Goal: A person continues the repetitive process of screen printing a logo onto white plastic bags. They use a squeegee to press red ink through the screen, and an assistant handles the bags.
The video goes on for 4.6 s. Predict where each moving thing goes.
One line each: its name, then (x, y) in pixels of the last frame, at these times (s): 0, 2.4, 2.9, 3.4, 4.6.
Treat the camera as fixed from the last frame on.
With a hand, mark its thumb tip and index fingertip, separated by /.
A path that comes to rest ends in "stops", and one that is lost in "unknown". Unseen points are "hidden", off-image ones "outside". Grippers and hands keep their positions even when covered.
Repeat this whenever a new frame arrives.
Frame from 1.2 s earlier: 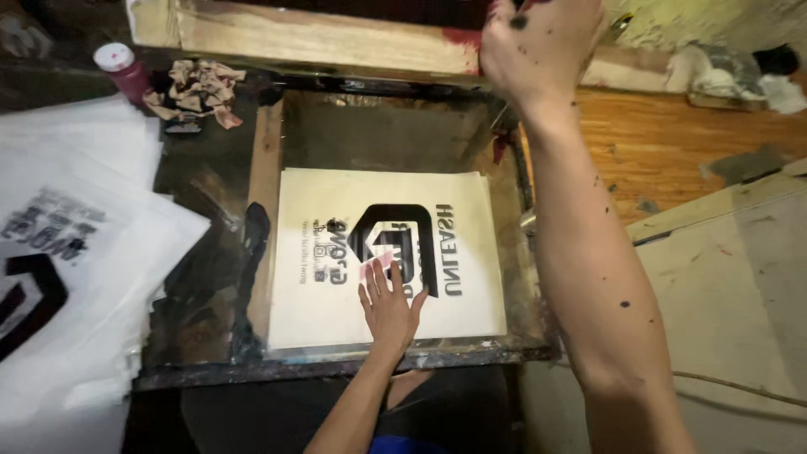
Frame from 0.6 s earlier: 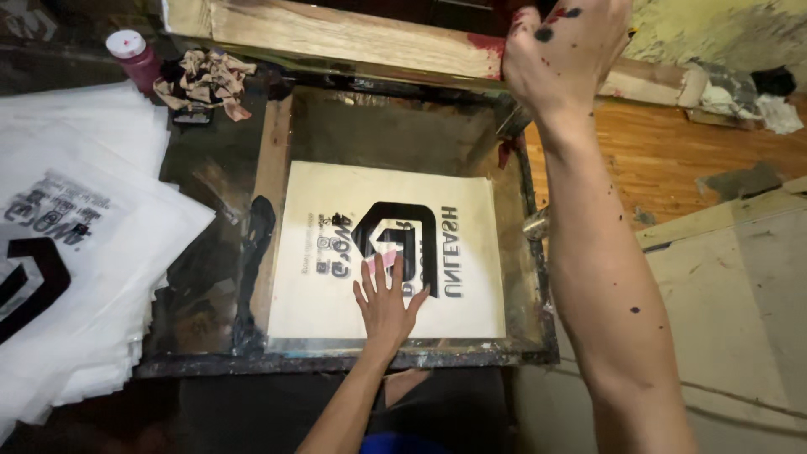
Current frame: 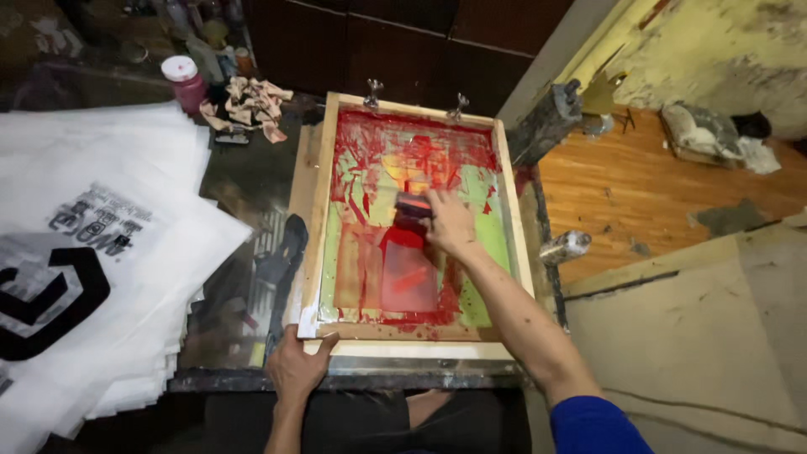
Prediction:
wooden screen printing frame: (414, 221) hidden hidden (469, 79) (482, 79)
red ink-stained squeegee: (415, 208) hidden hidden hidden (561, 39)
white plastic bag with logo: hidden (76, 214) (132, 209) stops
white plastic bag with logo: hidden outside outside (271, 308) (418, 270)
left hand: (340, 340)/(305, 340) (9, 129)/outside (95, 431)/(50, 397) (376, 312)/(370, 295) (461, 328)/(444, 295)

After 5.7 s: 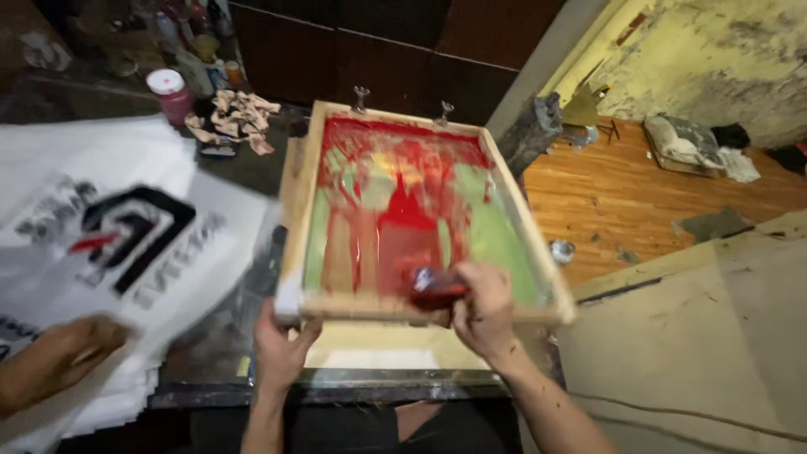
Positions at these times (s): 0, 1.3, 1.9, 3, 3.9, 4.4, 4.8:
wooden screen printing frame: (410, 212) (401, 236) (424, 156) (439, 107) (445, 88) (454, 93) (462, 98)
red ink-stained squeegee: (438, 288) (391, 273) (500, 121) (519, 36) hidden hidden (523, 62)
white plastic bag with logo: (391, 347) hidden (407, 288) outside hidden hidden hidden
white plastic bag with logo: hidden (107, 289) (107, 289) (107, 289) (135, 321) (243, 323) (386, 289)
left hand: (315, 323)/(305, 316) (323, 354)/(291, 367) (332, 309)/(331, 288) (298, 390)/(289, 373) outside/(159, 423) (358, 363)/(332, 327) (474, 335)/(458, 301)
right hand: (470, 297)/(458, 273) (405, 290)/(401, 270) (516, 184)/(530, 122) (546, 77)/(548, 89) (545, 57)/(561, 72) unknown

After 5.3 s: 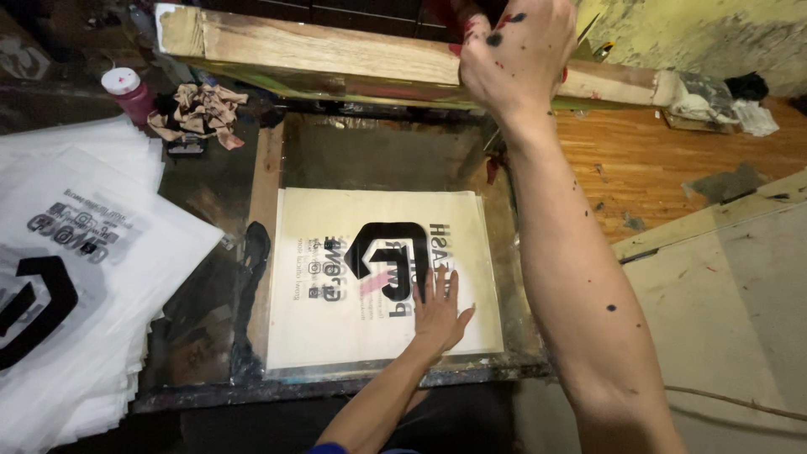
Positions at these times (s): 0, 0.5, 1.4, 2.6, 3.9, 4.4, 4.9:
wooden screen printing frame: (410, 63) (398, 141) (386, 219) (380, 218) (422, 94) (417, 74) (407, 71)
red ink-stained squeegee: (477, 13) (442, 118) (404, 236) (371, 227) (504, 6) outside outside
white plastic bag with logo: (381, 277) (380, 275) hidden hidden (20, 317) outside outside
white plastic bag with logo: (57, 296) (57, 296) (57, 296) (57, 296) (57, 296) (57, 296) (11, 302)
left hand: (466, 312)/(452, 276) (411, 295)/(383, 259) (298, 337)/(276, 326) (303, 346)/(274, 368) (86, 200)/(20, 173) (351, 317)/(347, 293) (127, 323)/(116, 333)

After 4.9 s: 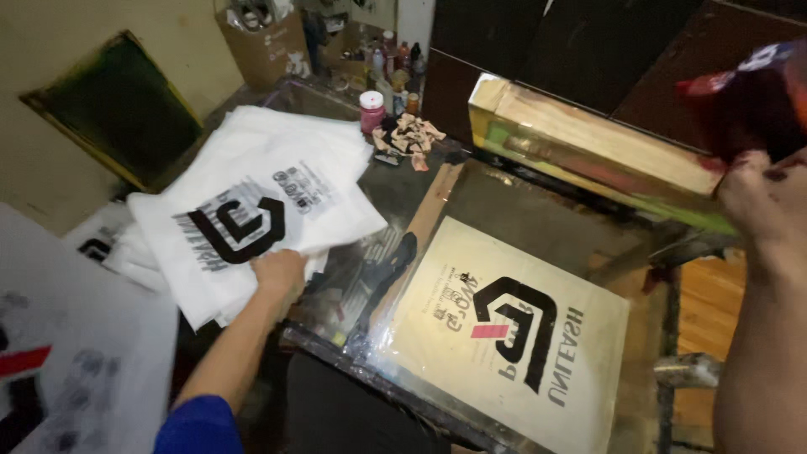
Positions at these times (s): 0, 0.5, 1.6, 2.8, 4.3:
wooden screen printing frame: (612, 158) (613, 153) (645, 155) (627, 154) (526, 270)
red ink-stained squeegee: (750, 103) (759, 99) (766, 115) (737, 136) (503, 309)
white plastic bag with logo: (252, 221) (261, 202) (414, 285) (532, 316) hidden
left hand: (304, 268)/(292, 271) (317, 221)/(309, 223) (466, 358)/(455, 330) (524, 388)/(537, 357) (418, 360)/(387, 345)
right hand: (770, 152)/(772, 137) (764, 158)/(779, 113) (764, 158)/(803, 137) (753, 163)/(786, 164) (515, 343)/(508, 322)

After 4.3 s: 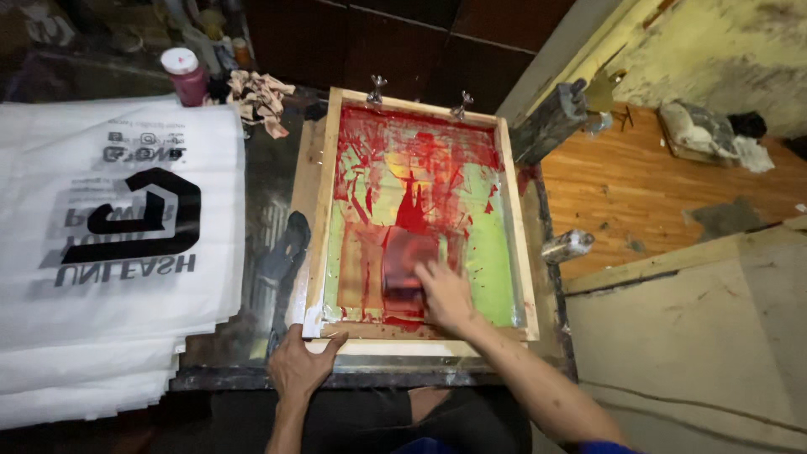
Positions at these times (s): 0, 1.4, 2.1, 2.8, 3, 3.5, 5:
wooden screen printing frame: (419, 217) (480, 147) (503, 126) (491, 109) (487, 100) (477, 101) (452, 187)
red ink-stained squeegee: (410, 262) (541, 111) (559, 43) (558, 32) (557, 22) (556, 34) (481, 237)
white plastic bag with logo: hidden (490, 285) (263, 283) outside outside hidden hidden
white plastic bag with logo: (126, 214) (126, 214) (126, 214) (126, 214) (106, 224) (352, 290) (443, 309)
left hand: (345, 344)/(306, 343) (333, 273)/(333, 256) (200, 211)/(182, 209) (308, 319)/(301, 295) (218, 339)/(173, 298) (427, 304)/(412, 268) (350, 294)/(332, 272)
right hand: (430, 289)/(418, 273) (554, 164)/(567, 112) (575, 113)/(587, 45) (578, 88)/(591, 28) (579, 85)/(591, 24) (579, 86)/(594, 21) (500, 246)/(500, 214)

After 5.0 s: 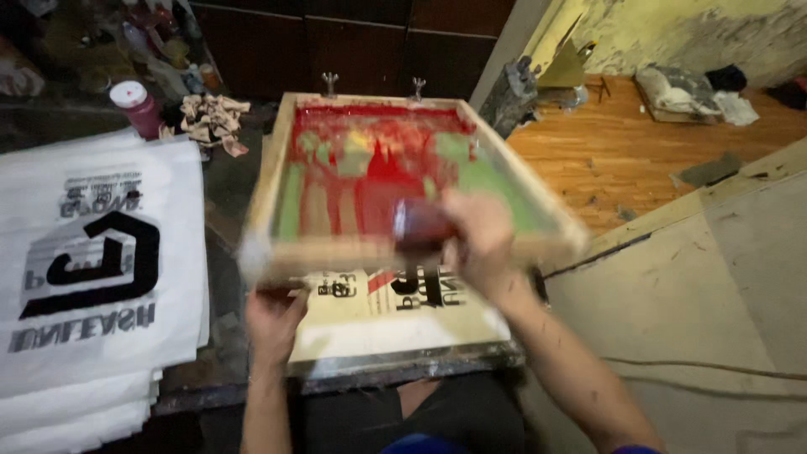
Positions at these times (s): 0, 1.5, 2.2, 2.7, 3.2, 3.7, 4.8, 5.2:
wooden screen printing frame: (397, 183) (382, 218) (403, 105) (410, 88) (398, 75) (400, 82) (412, 77) (415, 76)
red ink-stained squeegee: (425, 227) (399, 291) (449, 25) outside outside outside (465, 30) (463, 28)
white plastic bag with logo: (397, 303) hidden (364, 288) (74, 339) (6, 351) outside hidden hidden
white plastic bag with logo: (95, 259) (95, 259) (95, 259) (95, 259) (95, 259) (76, 269) (392, 277) (391, 277)
left hand: (318, 301)/(299, 282) (316, 341)/(284, 361) (272, 323)/(279, 293) (69, 221)/(10, 209) (119, 372)/(83, 356) (156, 339)/(122, 325) (381, 342)/(364, 303) (371, 343)/(356, 303)
right hand: (444, 234)/(441, 203) (415, 304)/(409, 279) (478, 93)/(473, 14) (486, 62)/outside (480, 28)/outside (483, 30)/outside (482, 37)/(501, 45) (482, 36)/(501, 38)

